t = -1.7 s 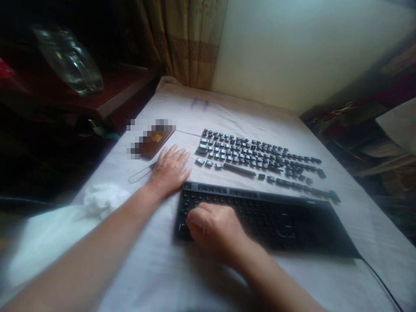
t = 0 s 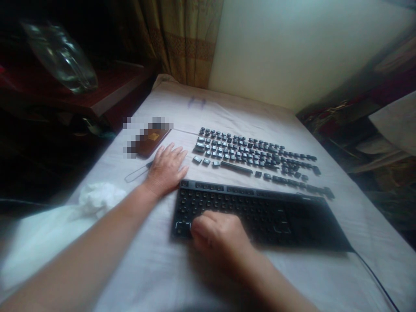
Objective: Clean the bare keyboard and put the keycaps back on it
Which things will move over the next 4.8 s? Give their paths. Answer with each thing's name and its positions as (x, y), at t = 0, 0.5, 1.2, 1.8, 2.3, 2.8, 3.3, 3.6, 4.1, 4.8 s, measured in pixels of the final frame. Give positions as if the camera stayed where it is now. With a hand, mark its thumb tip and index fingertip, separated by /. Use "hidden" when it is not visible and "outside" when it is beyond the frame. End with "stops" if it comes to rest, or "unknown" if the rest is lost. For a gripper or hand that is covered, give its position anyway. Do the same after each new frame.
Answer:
small pink cleaning wipe: hidden (207, 224) (203, 232) (236, 217) (246, 218) (252, 219) (255, 219) (255, 219) (243, 232) (258, 231)
left hand: (186, 166)/(186, 152) (186, 166)/(185, 151) (186, 166)/(186, 152) (187, 164)/(188, 147) (165, 226)/(186, 181) (166, 221)/(191, 183) (170, 220)/(192, 184) (174, 208)/(188, 176) (189, 200)/(188, 174) (191, 194)/(188, 174)
right hand: (205, 230)/(201, 240) (213, 224)/(211, 232) (215, 230)/(213, 242) (242, 216)/(240, 221) (251, 217)/(249, 222) (259, 219)/(256, 224) (262, 220)/(260, 224) (262, 219)/(258, 224) (252, 231)/(247, 237) (244, 235)/(244, 251)

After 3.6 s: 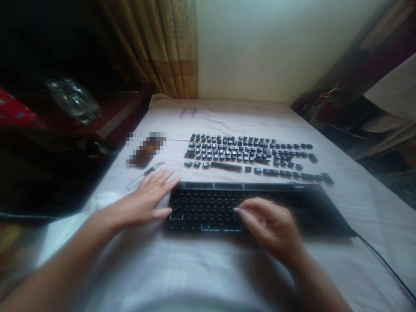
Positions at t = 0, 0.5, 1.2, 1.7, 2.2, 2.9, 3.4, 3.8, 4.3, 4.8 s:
small pink cleaning wipe: (237, 210) (229, 224) (243, 221) (253, 220) (260, 219) (270, 217) (261, 226) (269, 225) (277, 224) (271, 227)
left hand: (169, 209)/(180, 179) (179, 200)/(180, 177) (182, 194)/(181, 178) (179, 195)/(181, 178) (177, 195)/(180, 177) stops
right hand: (242, 209)/(240, 214) (236, 221)/(232, 228) (231, 227)/(231, 242) (259, 219)/(256, 224) (257, 225)/(255, 234) (274, 218)/(271, 224) (269, 225)/(266, 233) (267, 228)/(266, 236) (284, 223)/(280, 229) (277, 227)/(273, 232)

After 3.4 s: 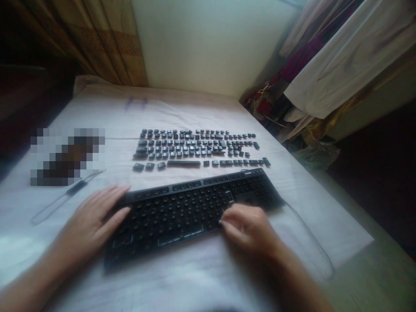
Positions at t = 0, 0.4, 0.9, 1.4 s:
small pink cleaning wipe: (221, 222) (227, 219) (234, 216) (229, 219)
right hand: (227, 219)/(225, 227) (226, 221)/(225, 230) (239, 214)/(236, 219) (234, 218)/(231, 224)

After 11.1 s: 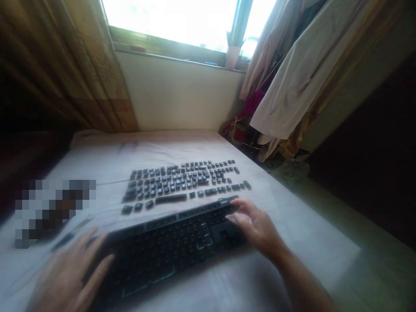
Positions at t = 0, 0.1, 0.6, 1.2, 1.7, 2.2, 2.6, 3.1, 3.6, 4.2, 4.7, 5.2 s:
small pink cleaning wipe: (231, 218) (214, 232) (169, 258) (120, 272) (125, 254) (119, 254) (159, 239) (147, 243) (98, 276) (158, 251) (201, 232) (208, 227)
left hand: (101, 261)/(107, 232) (113, 272)/(121, 240) (167, 274)/(171, 261) (97, 283)/(108, 274) (96, 301)/(83, 260) outside/(86, 260) (101, 311)/(86, 259) (101, 310)/(87, 258) outside/(88, 261) outside/(92, 260) outside/(90, 261) outside/(86, 260)
right hand: (235, 214)/(229, 207) (219, 224)/(211, 213) (171, 255)/(162, 234) (156, 274)/(142, 256) (129, 254)/(123, 255) (125, 256)/(123, 257) (165, 239)/(163, 242) (157, 243)/(151, 247) (110, 283)/(103, 282) (169, 250)/(160, 253) (212, 232)/(200, 233) (219, 227)/(209, 228)

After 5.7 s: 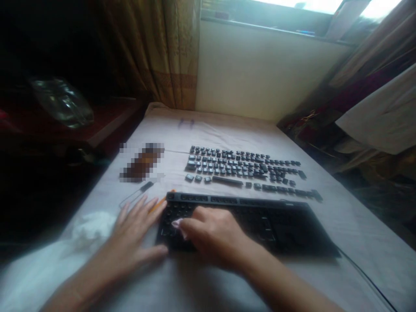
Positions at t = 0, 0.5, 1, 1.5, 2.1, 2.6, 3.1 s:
small pink cleaning wipe: (177, 224) (174, 228) (221, 228) (263, 230) (184, 237) (220, 240) (245, 239)
right hand: (184, 233)/(179, 230) (182, 240)/(178, 235) (232, 235)/(223, 234) (281, 235)/(264, 232) (192, 246)/(189, 243) (232, 245)/(223, 243) (259, 242)/(243, 242)

